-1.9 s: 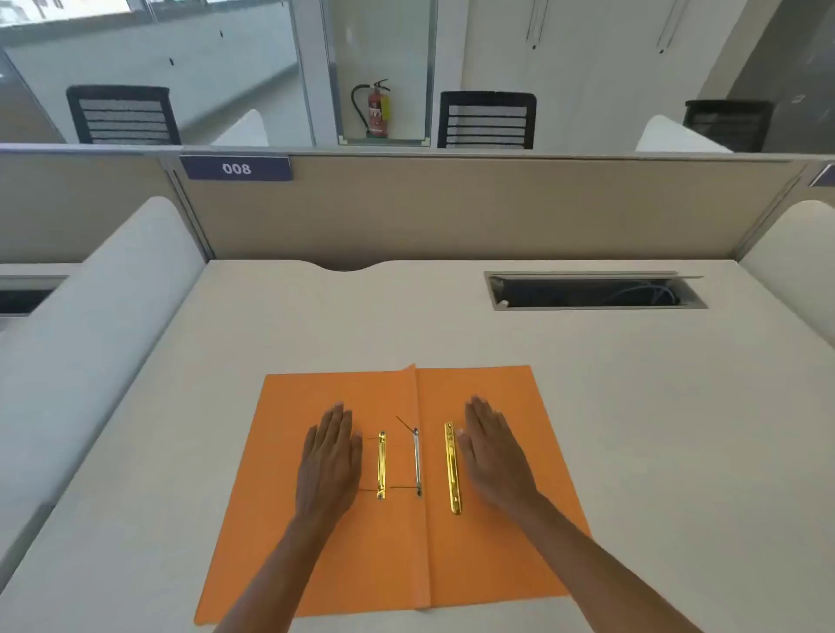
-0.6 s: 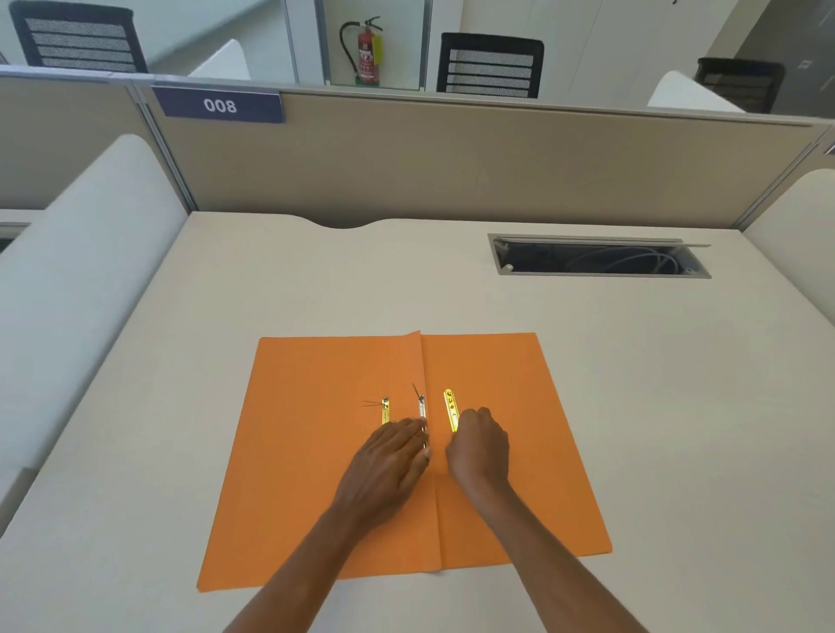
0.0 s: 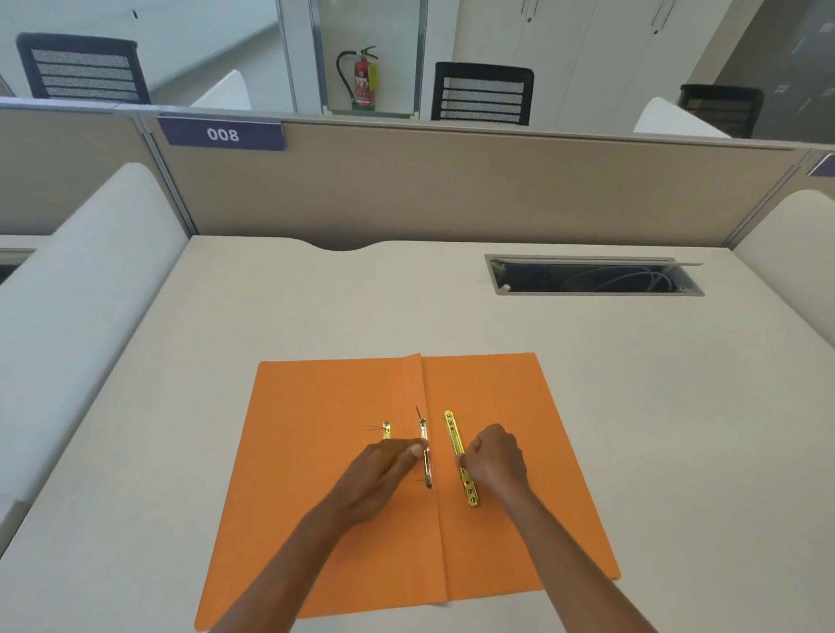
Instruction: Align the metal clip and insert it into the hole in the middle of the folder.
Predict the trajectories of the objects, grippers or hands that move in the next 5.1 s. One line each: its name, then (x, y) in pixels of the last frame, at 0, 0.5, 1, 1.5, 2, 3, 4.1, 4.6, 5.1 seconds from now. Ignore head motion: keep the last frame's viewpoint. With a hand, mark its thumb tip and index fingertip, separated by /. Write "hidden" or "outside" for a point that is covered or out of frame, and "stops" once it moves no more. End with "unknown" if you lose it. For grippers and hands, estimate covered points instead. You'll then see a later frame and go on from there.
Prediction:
long gold metal clip bar: (461, 458) (461, 458) (460, 457) (453, 445) (443, 439) (434, 454) (431, 443) stops
left hand: (421, 448)/(435, 448) (424, 433)/(423, 416) (424, 428)/(426, 423) (423, 425)/(427, 424) (421, 426)/(426, 423) (403, 449)/(415, 433) (418, 467)/(424, 486) (419, 474)/(432, 483) (422, 474)/(434, 481)
right hand: (460, 457)/(476, 455) (457, 457)/(470, 452) (455, 459)/(465, 460) (452, 446)/(453, 450) (443, 442)/(441, 446) (435, 455)/(435, 462) (429, 442)/(430, 449) stops

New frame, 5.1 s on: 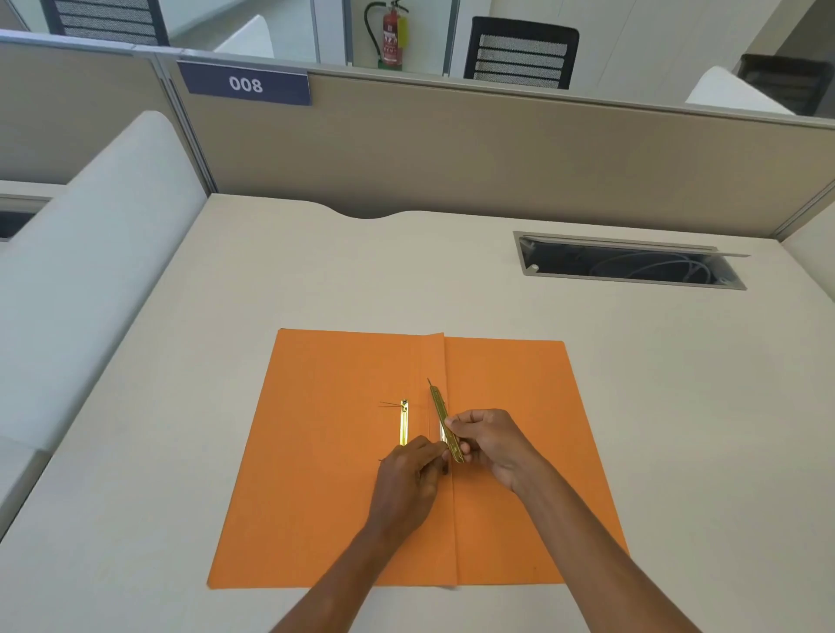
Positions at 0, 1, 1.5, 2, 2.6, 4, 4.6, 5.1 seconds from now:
left hand: (438, 455)/(450, 463) (439, 457)/(452, 459) (440, 452)/(447, 460) (443, 458)/(450, 457) (440, 474)/(440, 440) (450, 483)/(448, 438) (439, 480)/(446, 437) (434, 475)/(447, 441)
right hand: (443, 425)/(444, 431) (444, 422)/(444, 428) (444, 422)/(445, 429) (443, 427)/(443, 433) (442, 434)/(448, 443) (453, 434)/(456, 454) (460, 480)/(454, 493) (444, 478)/(446, 490)

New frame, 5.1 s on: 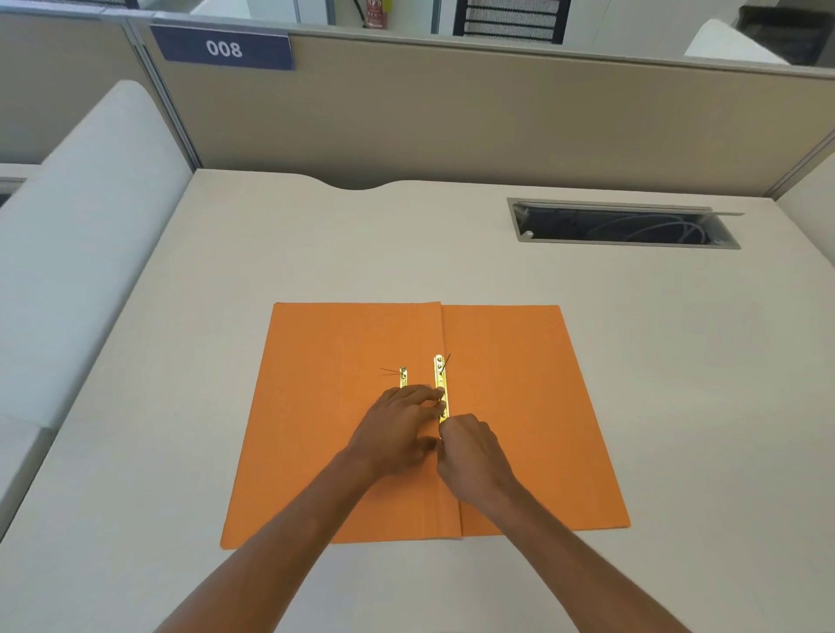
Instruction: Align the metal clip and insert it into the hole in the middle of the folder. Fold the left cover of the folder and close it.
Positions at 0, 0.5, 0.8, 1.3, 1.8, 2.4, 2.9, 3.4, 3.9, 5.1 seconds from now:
left hand: (435, 436)/(446, 404) (434, 439)/(446, 403) (442, 424)/(445, 406) (452, 425)/(446, 410) (450, 425)/(444, 408) (451, 424)/(446, 404) (452, 425)/(444, 407) (451, 422)/(444, 405) (457, 425)/(448, 408) (339, 417)/(325, 404)
right hand: (445, 439)/(447, 450) (465, 518)/(451, 498) (452, 450)/(450, 461) (443, 365)/(444, 364) (449, 364)/(449, 366) (445, 358)/(445, 357) (441, 356)/(438, 357) (446, 354)/(445, 333) (488, 356)/(489, 340) (477, 405)/(494, 367)

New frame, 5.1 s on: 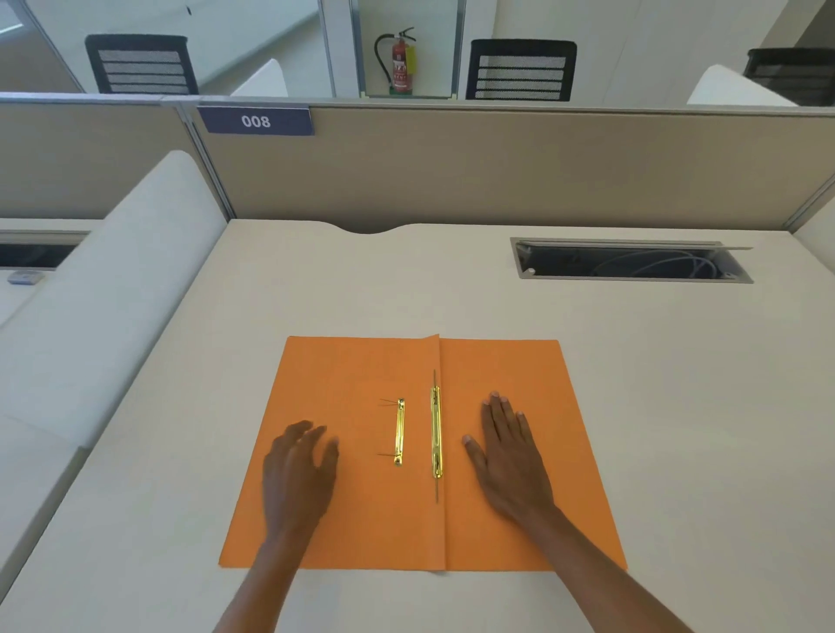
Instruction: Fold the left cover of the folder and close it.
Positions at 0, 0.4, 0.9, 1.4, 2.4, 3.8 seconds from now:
orange folder: (431, 446) (431, 446) (431, 447) (451, 445) (508, 445) (490, 407)
left hand: (335, 444)/(323, 432) (286, 496)/(222, 506) (270, 506)/(223, 498) (366, 446)/(342, 389) (461, 463)/(433, 428) (414, 426)/(412, 410)
right hand: (469, 437)/(489, 400) (470, 438)/(489, 400) (469, 438)/(489, 401) (469, 437)/(490, 400) (576, 434)/(580, 418) (575, 401)/(567, 397)

